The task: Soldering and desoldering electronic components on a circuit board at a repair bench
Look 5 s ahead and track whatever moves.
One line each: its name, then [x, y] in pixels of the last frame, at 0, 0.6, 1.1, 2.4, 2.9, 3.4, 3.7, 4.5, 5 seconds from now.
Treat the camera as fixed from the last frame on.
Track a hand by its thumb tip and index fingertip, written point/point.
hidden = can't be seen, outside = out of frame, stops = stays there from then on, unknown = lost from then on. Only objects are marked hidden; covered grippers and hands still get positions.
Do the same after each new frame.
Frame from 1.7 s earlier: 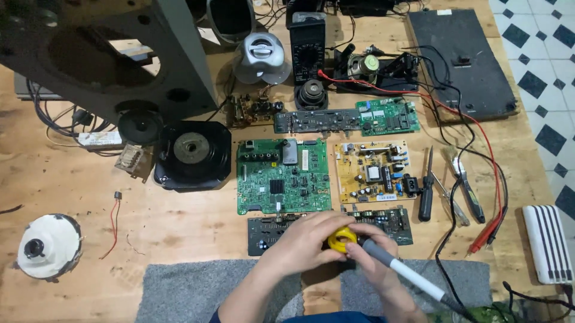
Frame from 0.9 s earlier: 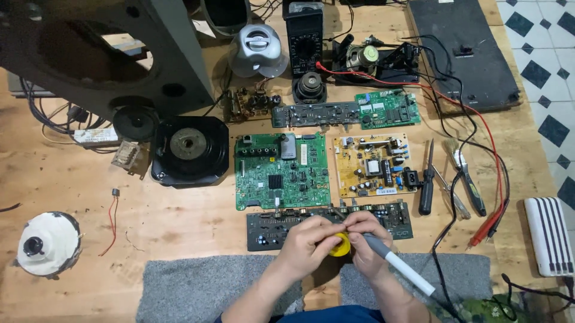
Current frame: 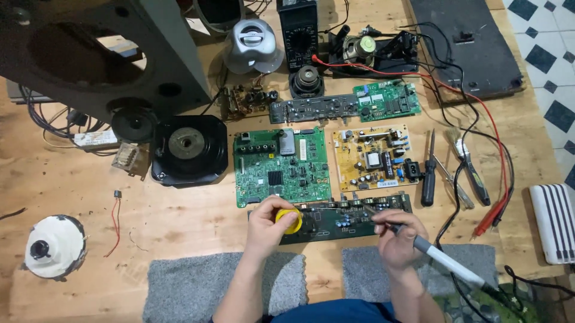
yellow solder wire spool: [288, 221] [290, 223] [292, 224] [298, 224] [299, 223] [300, 224] [299, 224] [297, 223] [306, 227]
grey and white soldering iron: [435, 254] [410, 247] [409, 244] [424, 243] [416, 242] [415, 242] [416, 241] [426, 242] [429, 238]
left hand: [295, 214]/[293, 210] [298, 215]/[295, 217] [301, 217]/[298, 219] [307, 216]/[305, 217] [308, 215]/[306, 217] [309, 215]/[306, 217] [309, 215]/[305, 217] [306, 213]/[303, 213] [316, 219]/[314, 221]
right hand: [410, 232]/[389, 223] [368, 224]/[356, 226] [368, 221]/[356, 223] [383, 216]/[370, 219] [375, 216]/[365, 222] [372, 216]/[363, 218] [372, 216]/[363, 221] [383, 214]/[371, 219] [384, 212]/[373, 218]

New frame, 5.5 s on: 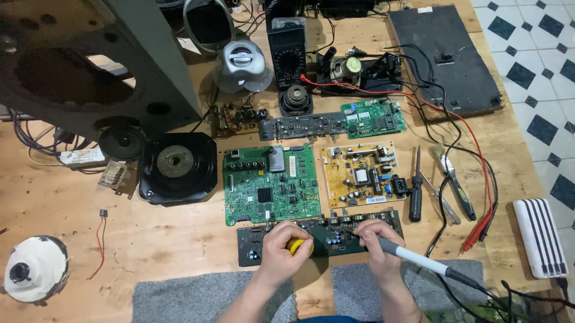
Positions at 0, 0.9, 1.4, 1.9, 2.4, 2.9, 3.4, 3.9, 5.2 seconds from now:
yellow solder wire spool: [299, 247] [300, 247] [303, 247] [303, 247] [312, 243] [310, 241] [311, 240] [310, 240] [316, 242]
grey and white soldering iron: [411, 256] [416, 255] [413, 256] [410, 256] [426, 248] [422, 248] [422, 246] [420, 248] [426, 249]
left hand: [310, 239]/[307, 241] [312, 239]/[309, 239] [314, 240]/[311, 241] [315, 239]/[312, 241] [321, 235]/[318, 240] [318, 234]/[315, 237] [318, 235]/[316, 239] [318, 234]/[316, 238] [326, 238]/[324, 240]
right hand: [366, 230]/[359, 238] [370, 231]/[364, 240] [367, 230]/[363, 240] [366, 230]/[362, 239] [368, 228]/[375, 231] [365, 228]/[372, 233] [366, 226]/[374, 231] [365, 225]/[373, 230] [373, 224]/[379, 229]

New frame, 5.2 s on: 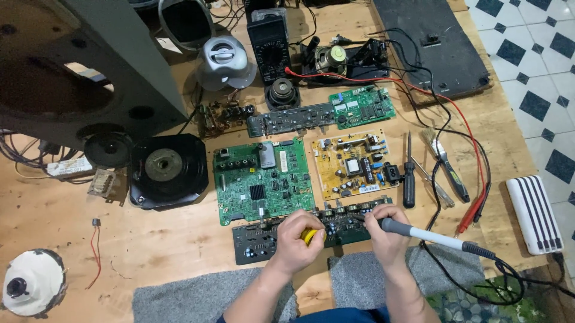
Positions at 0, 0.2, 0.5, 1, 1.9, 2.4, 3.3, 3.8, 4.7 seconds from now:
yellow solder wire spool: [312, 236] [313, 237] [317, 239] [320, 237] [320, 237] [323, 236] [318, 239] [308, 243] [311, 246]
grey and white soldering iron: [422, 234] [422, 235] [429, 240] [428, 239] [427, 240] [426, 248] [430, 247] [421, 257] [403, 252]
left hand: [321, 230]/[320, 233] [322, 231]/[321, 233] [326, 232]/[325, 235] [330, 230]/[328, 233] [329, 230]/[328, 233] [334, 230]/[332, 232] [327, 233]/[326, 235] [317, 238]/[317, 241] [318, 241]/[316, 247]
right hand: [368, 213]/[374, 218] [368, 214]/[374, 218] [374, 214]/[380, 221] [374, 213]/[381, 220] [375, 216]/[381, 222] [376, 214]/[383, 222] [376, 217]/[383, 225] [364, 227]/[372, 234] [350, 225]/[359, 231]

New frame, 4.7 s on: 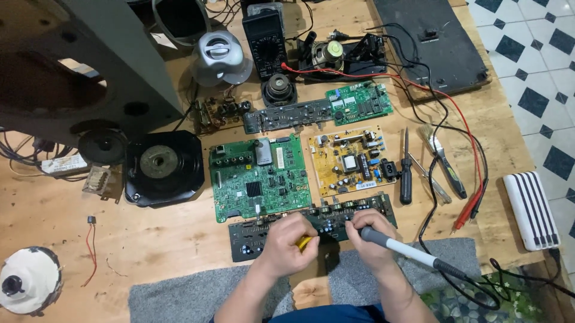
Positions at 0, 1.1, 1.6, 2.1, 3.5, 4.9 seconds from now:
yellow solder wire spool: [306, 241] [307, 247] [309, 253] [312, 256] [312, 251] [317, 249]
grey and white soldering iron: [399, 248] [402, 245] [400, 245] [418, 244] [410, 251] [412, 239]
left hand: [313, 237]/[312, 242] [313, 244]/[312, 248] [316, 248]/[312, 253] [319, 251]/[315, 256] [320, 247]/[318, 251] [327, 245]/[325, 247]
right hand: [347, 221]/[355, 227] [348, 224]/[357, 231] [345, 226]/[355, 231] [361, 221]/[368, 228] [356, 223]/[363, 231] [360, 217]/[367, 226]

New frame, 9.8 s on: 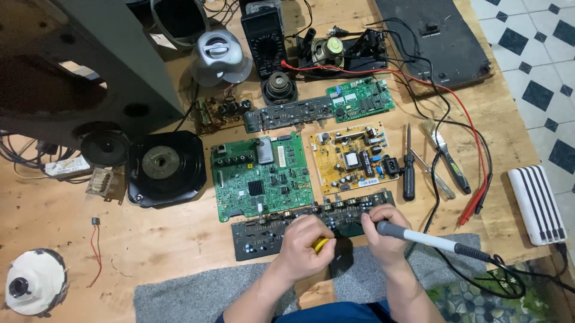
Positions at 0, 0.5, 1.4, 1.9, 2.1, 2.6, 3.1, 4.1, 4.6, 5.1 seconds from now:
grey and white soldering iron: [416, 237] [416, 237] [418, 236] [419, 235] [419, 236] [415, 236] [413, 235] [427, 242] [426, 252] [428, 253]
right hand: [364, 213]/[372, 221] [364, 213]/[371, 222] [363, 214]/[371, 222] [366, 213]/[372, 221] [365, 214]/[373, 222] [364, 214]/[371, 223] [362, 215]/[370, 223] [373, 217]/[379, 226] stops

